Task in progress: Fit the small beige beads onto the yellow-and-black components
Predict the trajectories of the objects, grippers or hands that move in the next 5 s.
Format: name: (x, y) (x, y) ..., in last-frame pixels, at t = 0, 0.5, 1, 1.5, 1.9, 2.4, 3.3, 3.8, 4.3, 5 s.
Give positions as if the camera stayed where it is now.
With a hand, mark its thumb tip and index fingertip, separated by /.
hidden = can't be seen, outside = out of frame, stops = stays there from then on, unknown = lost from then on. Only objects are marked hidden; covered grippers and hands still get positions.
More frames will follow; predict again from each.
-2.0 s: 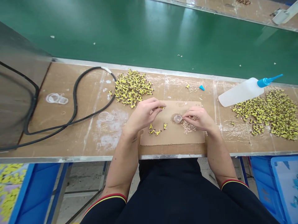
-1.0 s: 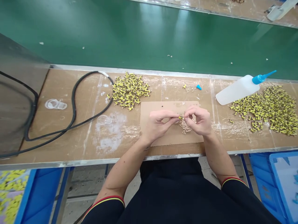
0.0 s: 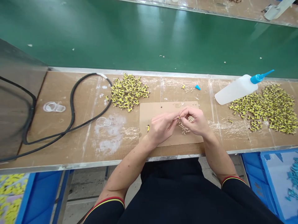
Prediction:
yellow-and-black component: (148, 128) (148, 128) (148, 128) (148, 128) (148, 128) (148, 128) (149, 127) (159, 120) (175, 114) (179, 117)
small beige bead: hidden hidden hidden hidden hidden hidden hidden (189, 115) (185, 120) (181, 124)
left hand: (177, 120)/(179, 114) (178, 120)/(174, 114) (179, 119)/(171, 113) (174, 113)/(174, 113) (126, 94)/(125, 91) (149, 125)/(154, 125) (144, 124)/(147, 127) (155, 117)/(155, 121) (176, 122)/(178, 122) (181, 124)/(182, 126)
right hand: (181, 118)/(180, 121) (181, 120)/(183, 123) (179, 120)/(180, 118) (180, 118)/(179, 116) (186, 114)/(185, 114) (186, 120)/(184, 123) (188, 119)/(188, 122) (190, 117)/(190, 116) (185, 120)/(184, 117) (180, 126)/(180, 126)

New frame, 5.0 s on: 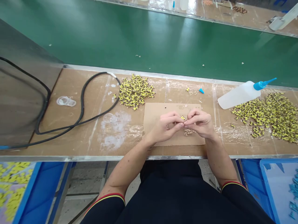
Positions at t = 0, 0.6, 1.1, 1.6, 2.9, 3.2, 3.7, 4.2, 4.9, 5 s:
yellow-and-black component: (183, 118) (175, 111) (169, 107) (172, 110) (182, 120) (182, 120) (181, 121) (180, 119) hidden hidden
small beige bead: (184, 124) (185, 118) (182, 119) (182, 119) hidden hidden hidden hidden hidden hidden
left hand: (184, 125)/(185, 126) (173, 111)/(174, 114) (168, 109)/(167, 108) (169, 109)/(172, 108) (180, 122)/(176, 121) (181, 122)/(175, 122) (180, 123)/(179, 125) (177, 120)/(172, 118) (148, 111)/(145, 111) (155, 124)/(152, 122)
right hand: (183, 127)/(183, 126) (185, 119)/(185, 121) (183, 119)/(184, 122) (184, 118)/(184, 121) (184, 121)/(184, 123) (184, 120)/(184, 123) (183, 122)/(184, 124) (182, 121)/(183, 121) (191, 120)/(190, 122) (192, 123)/(190, 123)

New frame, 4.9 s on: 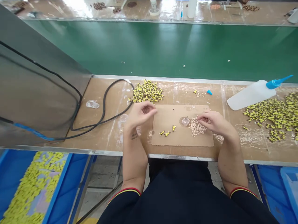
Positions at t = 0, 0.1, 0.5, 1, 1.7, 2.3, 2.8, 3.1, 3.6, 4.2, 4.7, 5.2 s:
yellow-and-black component: (162, 133) (162, 133) (163, 130) (164, 127) (164, 125) (164, 125) (164, 125) (164, 125) (163, 124) (165, 116) (171, 119) (179, 122)
left hand: (157, 111)/(155, 112) (163, 124)/(161, 122) (160, 133)/(161, 130) (161, 127)/(162, 127) (161, 126)/(162, 126) (161, 126)/(162, 126) (160, 126)/(162, 127) (161, 126)/(162, 127) (159, 125)/(162, 124) (164, 117)/(166, 119) (171, 113)/(175, 114) (188, 123)/(187, 122)
right hand: (198, 121)/(197, 122) (199, 124)/(197, 124) (196, 122)/(193, 123) (194, 120)/(194, 122) (194, 122)/(192, 124) (191, 123)/(198, 125) (193, 123)/(200, 125) (190, 127)/(198, 127) (194, 125)/(192, 127) (198, 123)/(196, 126) (198, 121)/(196, 123) (192, 122)/(192, 122)

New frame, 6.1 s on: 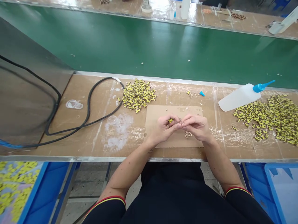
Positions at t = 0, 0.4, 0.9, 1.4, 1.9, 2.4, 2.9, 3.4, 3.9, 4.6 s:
yellow-and-black component: (170, 121) (170, 122) (170, 123) (163, 111) (165, 111) (167, 110) (168, 112) (181, 121) stops
small beige bead: (182, 125) (181, 123) (181, 122) (184, 120) (184, 121) (183, 121) (183, 121) (185, 120) hidden hidden
left hand: (183, 126)/(178, 124) (180, 124)/(179, 124) (180, 124)/(180, 126) (164, 112)/(171, 106) (166, 109)/(166, 105) (168, 110)/(169, 105) (172, 112)/(170, 108) (182, 123)/(178, 118) (184, 125)/(180, 120) (183, 124)/(180, 120)
right hand: (182, 128)/(181, 128) (182, 125)/(180, 123) (181, 124)/(181, 124) (186, 120)/(185, 123) (186, 122)/(186, 124) (186, 122)/(185, 124) (185, 121)/(186, 124) (185, 122)/(186, 125) (185, 124)/(185, 127) (183, 122)/(184, 126)

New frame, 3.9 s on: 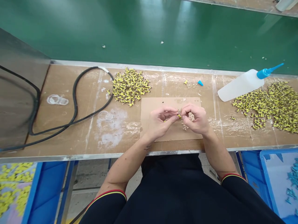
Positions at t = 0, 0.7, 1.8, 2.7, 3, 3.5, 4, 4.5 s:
left hand: (181, 118)/(177, 113) (181, 117)/(177, 113) (177, 117)/(176, 114) (174, 116)/(176, 117) (173, 115)/(175, 117) (125, 89)/(124, 86) (156, 125)/(155, 123) (154, 128)/(153, 130)
right hand: (183, 116)/(183, 119) (180, 115)/(181, 118) (178, 116)/(179, 113) (179, 117)/(182, 122) (179, 117)/(180, 121) (182, 115)/(182, 110) (188, 120)/(188, 120) (188, 118)/(188, 123)

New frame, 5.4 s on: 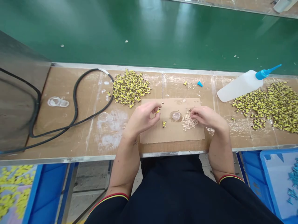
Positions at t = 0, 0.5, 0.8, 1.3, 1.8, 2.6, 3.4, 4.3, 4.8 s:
yellow-and-black component: (158, 112) (157, 111) (158, 110) (159, 109) (164, 122) hidden (164, 106) (172, 112) (178, 114)
small beige bead: hidden hidden hidden (190, 112) (179, 120) (181, 114) stops
left hand: (157, 113)/(160, 109) (158, 112)/(162, 111) (159, 111)/(162, 110) (161, 111)/(164, 108) (179, 120)/(179, 121) (170, 113)/(173, 114) (168, 109)/(167, 103) (175, 114)/(173, 111) (177, 116)/(178, 114)
right hand: (192, 116)/(192, 119) (192, 116)/(189, 119) (189, 118)/(188, 121) (191, 114)/(188, 115) (180, 121)/(180, 122) (181, 115)/(180, 116) (181, 113)/(180, 115) (181, 114)/(181, 116) (180, 115)/(180, 117)

